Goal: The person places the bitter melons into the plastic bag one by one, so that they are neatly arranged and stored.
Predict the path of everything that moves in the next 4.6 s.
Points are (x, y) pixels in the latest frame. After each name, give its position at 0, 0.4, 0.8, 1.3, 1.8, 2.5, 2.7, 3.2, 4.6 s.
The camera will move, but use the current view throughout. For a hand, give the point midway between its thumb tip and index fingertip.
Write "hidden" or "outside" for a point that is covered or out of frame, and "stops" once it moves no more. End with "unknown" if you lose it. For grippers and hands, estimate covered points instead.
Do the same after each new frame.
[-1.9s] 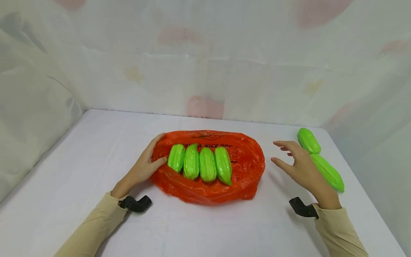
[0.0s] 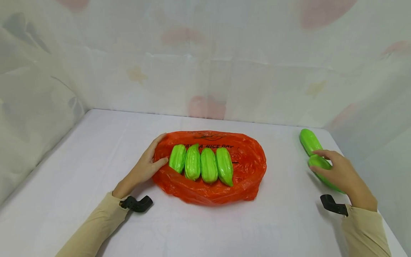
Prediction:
green bitter melon: (326, 173) (326, 173) (326, 174) (323, 173) (319, 173) (312, 172) (310, 170) (303, 167) (294, 162)
right hand: (308, 161) (312, 163) (316, 165) (313, 166) (307, 166) (300, 165) (298, 164) (293, 160) (284, 154)

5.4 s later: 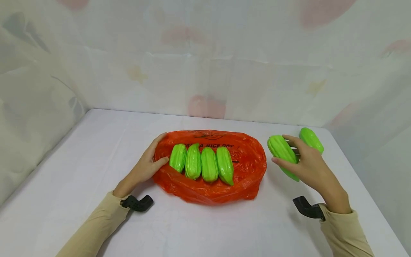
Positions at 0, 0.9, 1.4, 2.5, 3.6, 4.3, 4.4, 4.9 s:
green bitter melon: (284, 157) (262, 147) (252, 144) (240, 156) (240, 160) stops
right hand: (275, 148) (253, 138) (245, 137) (232, 149) (232, 154) (233, 154) (233, 154) (237, 148)

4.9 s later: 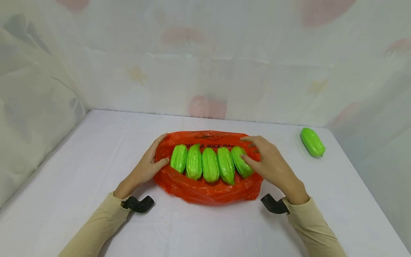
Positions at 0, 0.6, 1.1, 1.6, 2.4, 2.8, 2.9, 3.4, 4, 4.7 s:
right hand: (238, 149) (246, 145) (259, 138) (268, 138) (285, 136) (290, 137) (292, 136) (303, 135) (307, 137) (306, 140)

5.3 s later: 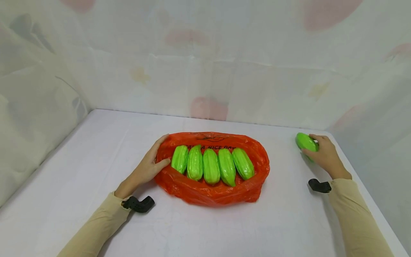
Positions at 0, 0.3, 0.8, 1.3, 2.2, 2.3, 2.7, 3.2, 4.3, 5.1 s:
green bitter melon: (308, 146) (305, 147) (303, 146) (298, 139) (284, 134) (283, 134) (277, 133) (269, 134) (242, 146) (225, 162)
right hand: (304, 143) (300, 144) (298, 143) (293, 139) (280, 134) (278, 134) (271, 134) (263, 134) (236, 148) (218, 165)

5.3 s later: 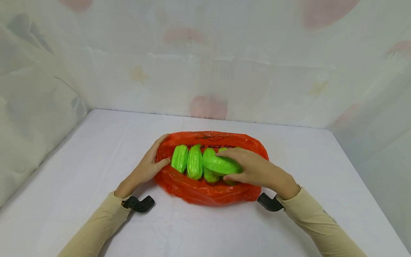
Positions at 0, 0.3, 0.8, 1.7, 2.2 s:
green bitter melon: (222, 166) (220, 170) (218, 179) (226, 185) (223, 185)
right hand: (216, 169) (214, 173) (216, 180) (216, 189) (218, 187)

